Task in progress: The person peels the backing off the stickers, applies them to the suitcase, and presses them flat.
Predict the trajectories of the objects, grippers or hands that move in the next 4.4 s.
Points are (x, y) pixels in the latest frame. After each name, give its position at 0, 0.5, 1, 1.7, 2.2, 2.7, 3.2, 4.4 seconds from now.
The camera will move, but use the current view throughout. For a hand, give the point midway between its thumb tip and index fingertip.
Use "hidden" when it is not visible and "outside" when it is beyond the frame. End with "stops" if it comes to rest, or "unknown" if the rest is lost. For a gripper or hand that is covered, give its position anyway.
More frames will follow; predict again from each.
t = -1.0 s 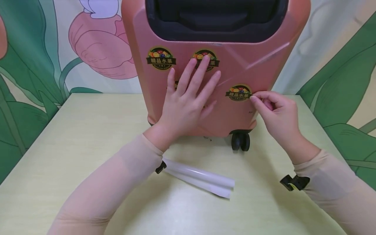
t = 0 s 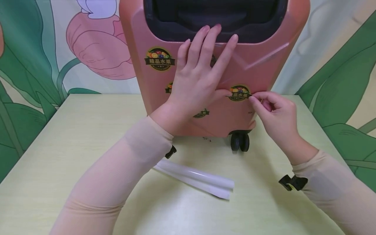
left hand: (233, 70) (229, 64) (229, 63) (228, 61) stops
right hand: (246, 101) (248, 101) (217, 122) (233, 112) (219, 111) (234, 108) (217, 110) (221, 105)

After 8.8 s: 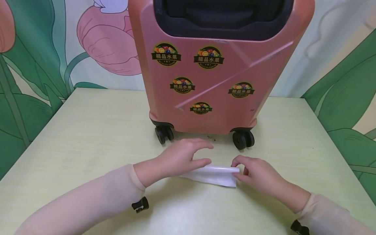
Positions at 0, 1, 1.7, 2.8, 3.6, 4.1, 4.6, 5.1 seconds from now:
round fruit sticker: hidden (223, 157) (227, 148) (225, 148) (221, 149) (224, 152) (227, 153) (229, 153)
curled white backing sheet: (199, 174) (200, 168) (200, 183) (207, 189) (202, 182) (201, 172) (196, 165) (192, 164)
left hand: (210, 152) (211, 152) (219, 159) (220, 157) (217, 158) (213, 153) (205, 153) (206, 159)
right hand: (229, 168) (231, 165) (220, 157) (220, 158) (219, 156) (225, 152) (232, 149) (234, 149)

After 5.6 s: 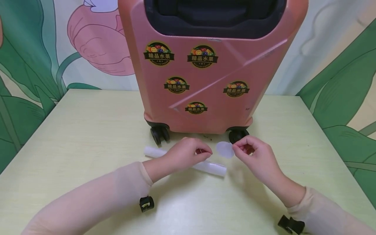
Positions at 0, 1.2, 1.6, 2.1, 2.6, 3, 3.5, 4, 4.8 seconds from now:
round fruit sticker: (225, 150) (222, 138) (221, 136) (223, 132) (227, 127) (227, 119) (227, 113) stops
left hand: (210, 153) (211, 140) (209, 137) (209, 135) (207, 116) (209, 129) (209, 129) unknown
right hand: (230, 146) (225, 136) (228, 137) (230, 135) (234, 131) (234, 123) (233, 119) stops

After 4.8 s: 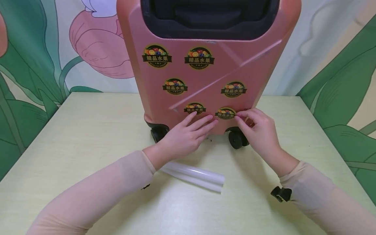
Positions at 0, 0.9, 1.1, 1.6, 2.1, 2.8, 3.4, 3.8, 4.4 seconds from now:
left hand: (206, 131) (213, 117) (213, 116) (209, 118) (215, 116) (218, 120) (212, 130) (221, 120) (227, 120)
right hand: (232, 118) (232, 118) (233, 118) (236, 117) (246, 104) (239, 106) stops

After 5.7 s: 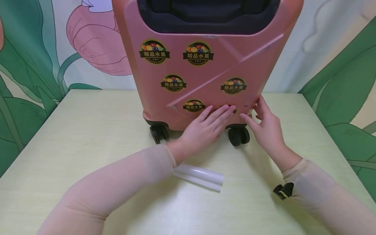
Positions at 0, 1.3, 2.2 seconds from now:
left hand: (224, 123) (218, 122) (200, 137)

